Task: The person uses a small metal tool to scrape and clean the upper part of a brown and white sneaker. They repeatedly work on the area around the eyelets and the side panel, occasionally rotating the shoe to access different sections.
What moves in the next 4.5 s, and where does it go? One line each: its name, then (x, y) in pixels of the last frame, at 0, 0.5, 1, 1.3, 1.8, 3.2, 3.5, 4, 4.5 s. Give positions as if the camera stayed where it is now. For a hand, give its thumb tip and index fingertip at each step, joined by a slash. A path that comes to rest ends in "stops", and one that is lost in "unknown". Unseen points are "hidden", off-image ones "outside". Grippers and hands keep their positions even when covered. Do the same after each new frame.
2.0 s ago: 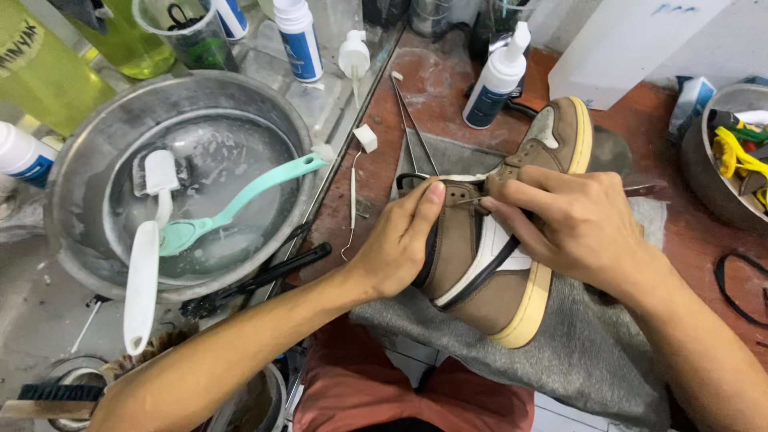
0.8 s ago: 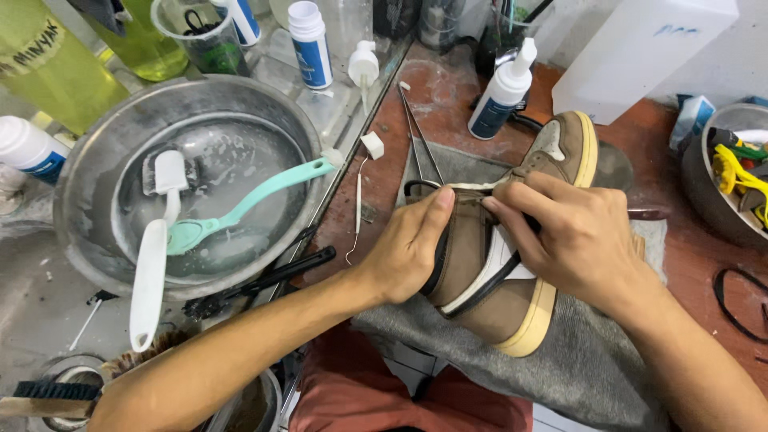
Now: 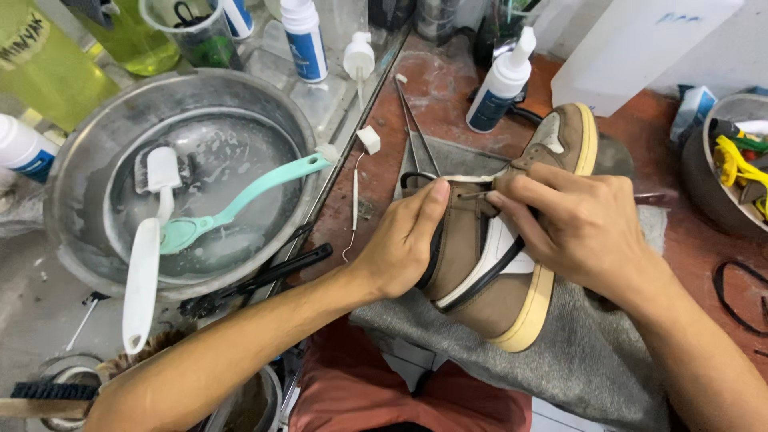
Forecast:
metal palette knife with maroon handle: (566, 196) (576, 197) (591, 193) (576, 183) (604, 196) (576, 193) (582, 170) (590, 166) (590, 169)
left hand: (443, 186)/(469, 209) (444, 187)/(447, 222) (468, 200)/(472, 204) (458, 195)/(462, 206) (445, 186)/(467, 203) (452, 188)/(462, 188) (444, 181)/(456, 204) (441, 180)/(452, 208) (439, 177)/(451, 203)
right hand: (497, 192)/(504, 191) (500, 201)/(508, 194) (491, 197)/(508, 195) (489, 200)/(521, 168) (517, 188)/(504, 172) (538, 201)/(472, 173) (503, 178)/(475, 167) (501, 182)/(472, 180) (496, 188)/(466, 186)

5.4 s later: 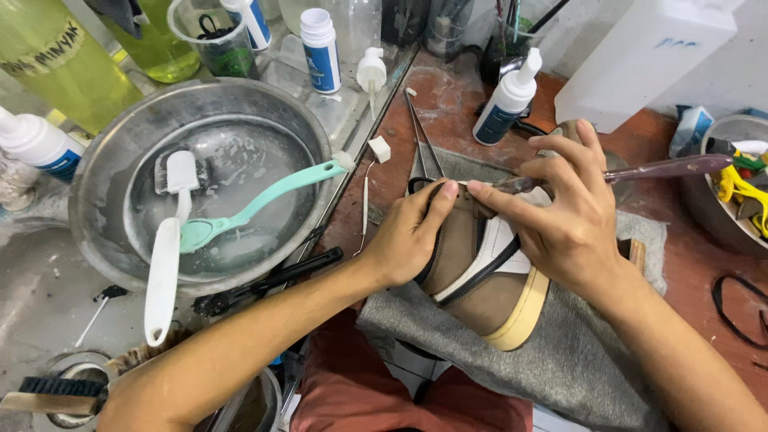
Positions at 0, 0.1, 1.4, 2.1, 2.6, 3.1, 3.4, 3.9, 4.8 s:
metal palette knife with maroon handle: (600, 178) (604, 180) (582, 172) (584, 174) (589, 178) (590, 178) (591, 178) (589, 170) (585, 174)
left hand: (452, 188)/(471, 202) (451, 188)/(468, 203) (443, 181)/(476, 183) (439, 179)/(455, 209) (441, 179)/(472, 187) (440, 177)/(448, 212) (440, 179)/(452, 213) (441, 180)/(462, 202) (439, 181)/(459, 202)
right hand: (496, 192)/(473, 185) (503, 191)/(474, 189) (487, 184)/(462, 184) (499, 193)/(467, 192) (505, 188)/(475, 188) (502, 189)/(474, 188) (498, 192)/(475, 189) (511, 178)/(472, 176) (499, 179)/(467, 175)

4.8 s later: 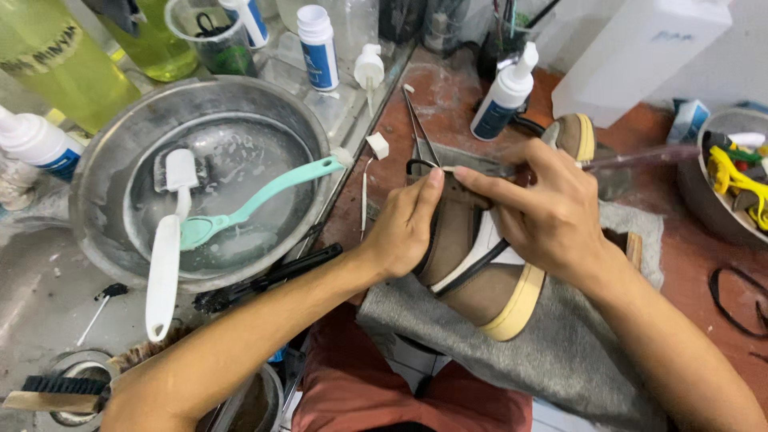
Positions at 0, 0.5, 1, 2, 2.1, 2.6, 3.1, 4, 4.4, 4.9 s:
metal palette knife with maroon handle: (581, 167) (576, 168) (574, 171) (563, 185) (569, 179) (561, 186) (561, 185) (563, 190) (557, 190) (568, 184)
left hand: (436, 175)/(457, 197) (434, 178)/(441, 209) (433, 172)/(450, 202) (433, 172)/(437, 211) (433, 171)/(441, 208) (434, 169)/(440, 202) (433, 169)/(442, 199) (431, 170)/(444, 202) (429, 170)/(439, 197) (429, 171)/(442, 189)
right hand: (496, 173)/(463, 169) (486, 190)/(462, 185) (489, 185)/(460, 177) (485, 203)/(443, 208) (475, 202)/(449, 191) (492, 206)/(443, 210) (478, 207)/(439, 206) (487, 207)/(445, 205) (487, 216)/(442, 215) (475, 206)/(447, 203)

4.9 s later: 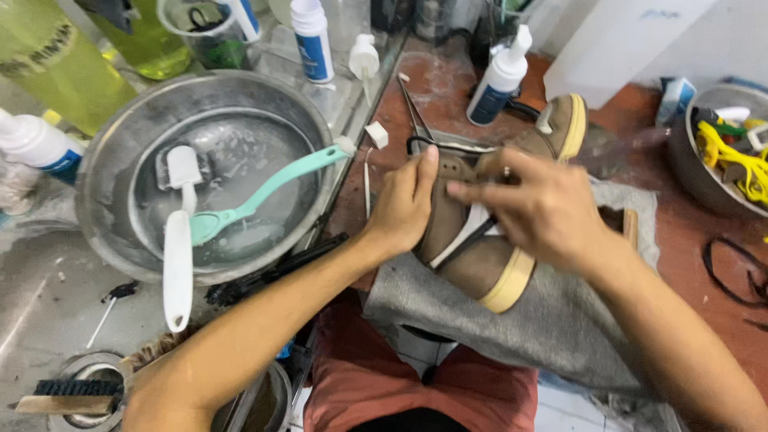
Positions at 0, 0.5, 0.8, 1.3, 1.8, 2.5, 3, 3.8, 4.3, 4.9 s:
metal palette knife with maroon handle: (568, 161) (573, 162) (566, 153) (566, 163) (571, 154) (559, 165) (545, 163) (581, 146) (560, 138) (585, 147)
left hand: (432, 155)/(444, 173) (437, 154)/(443, 181) (436, 153)/(453, 172) (435, 152)/(451, 171) (435, 152)/(440, 182) (435, 149)/(448, 175) (435, 150)/(441, 184) (471, 180)/(466, 162) (467, 174)/(470, 155) (455, 157)/(471, 165)
right hand: (478, 186)/(451, 184) (492, 185)/(454, 183) (477, 193)/(451, 183) (482, 192)/(448, 189) (486, 178)/(458, 171) (480, 230)/(452, 195) (466, 268)/(440, 210) (494, 173)/(499, 162) (527, 151)/(576, 130) (502, 167)/(499, 159)

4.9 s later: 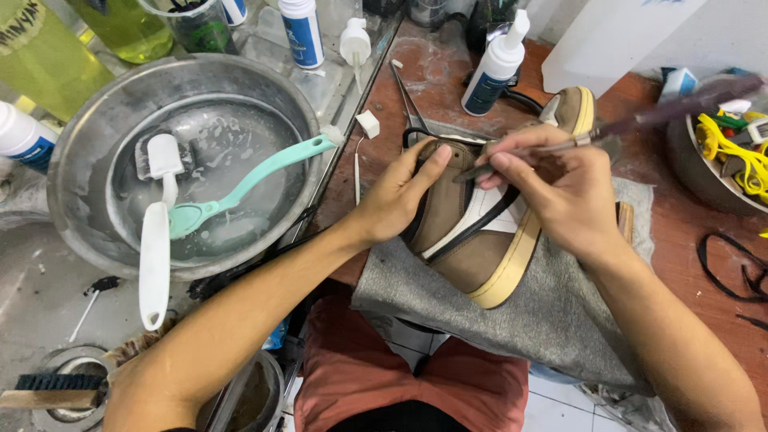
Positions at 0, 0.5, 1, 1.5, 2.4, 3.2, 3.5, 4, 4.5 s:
metal palette knife with maroon handle: (583, 139) (574, 177) (575, 173) (578, 173) (563, 165) (556, 172) (551, 176) (554, 174) (544, 183)
left hand: (446, 150)/(464, 158) (439, 147)/(452, 163) (438, 145)/(444, 167) (439, 149)/(448, 168) (432, 145)/(442, 136) (429, 143)/(444, 137) (428, 145)/(446, 154) (429, 144)/(441, 136) (427, 146)/(445, 142)
right hand: (496, 161)/(493, 151) (471, 167)/(471, 163) (473, 164)/(472, 166) (477, 162)/(475, 169) (462, 179)/(459, 183) (460, 159)/(455, 171) (457, 170)/(454, 183) (456, 181)/(451, 187) (447, 179)/(442, 188)

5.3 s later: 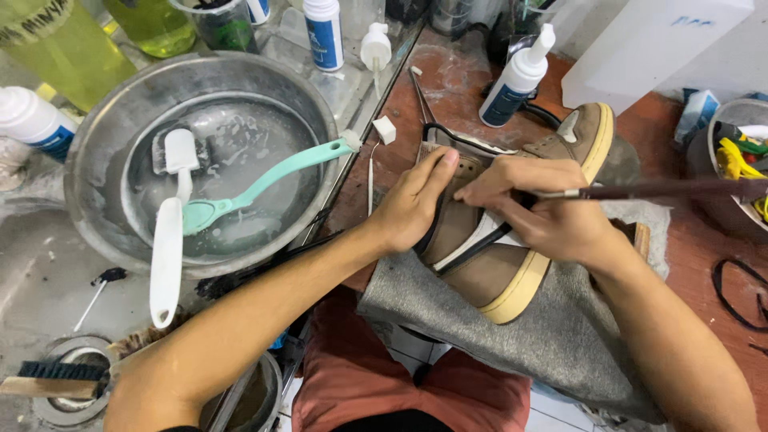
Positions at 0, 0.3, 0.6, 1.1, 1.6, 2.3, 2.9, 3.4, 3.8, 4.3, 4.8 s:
metal palette knife with maroon handle: (575, 193) (585, 186) (578, 191) (580, 187) (586, 180) (584, 187) (590, 170) (591, 170) (584, 179) (589, 176) (584, 180)
right hand: (474, 194)/(471, 203) (491, 171)/(480, 184) (483, 180)/(471, 192) (477, 192)/(474, 202) (482, 195)/(481, 202) (482, 188)/(480, 199) (487, 198)/(487, 202) (491, 204)/(489, 203) (486, 195)/(481, 204) (489, 201)/(489, 209) (483, 206)/(483, 213)

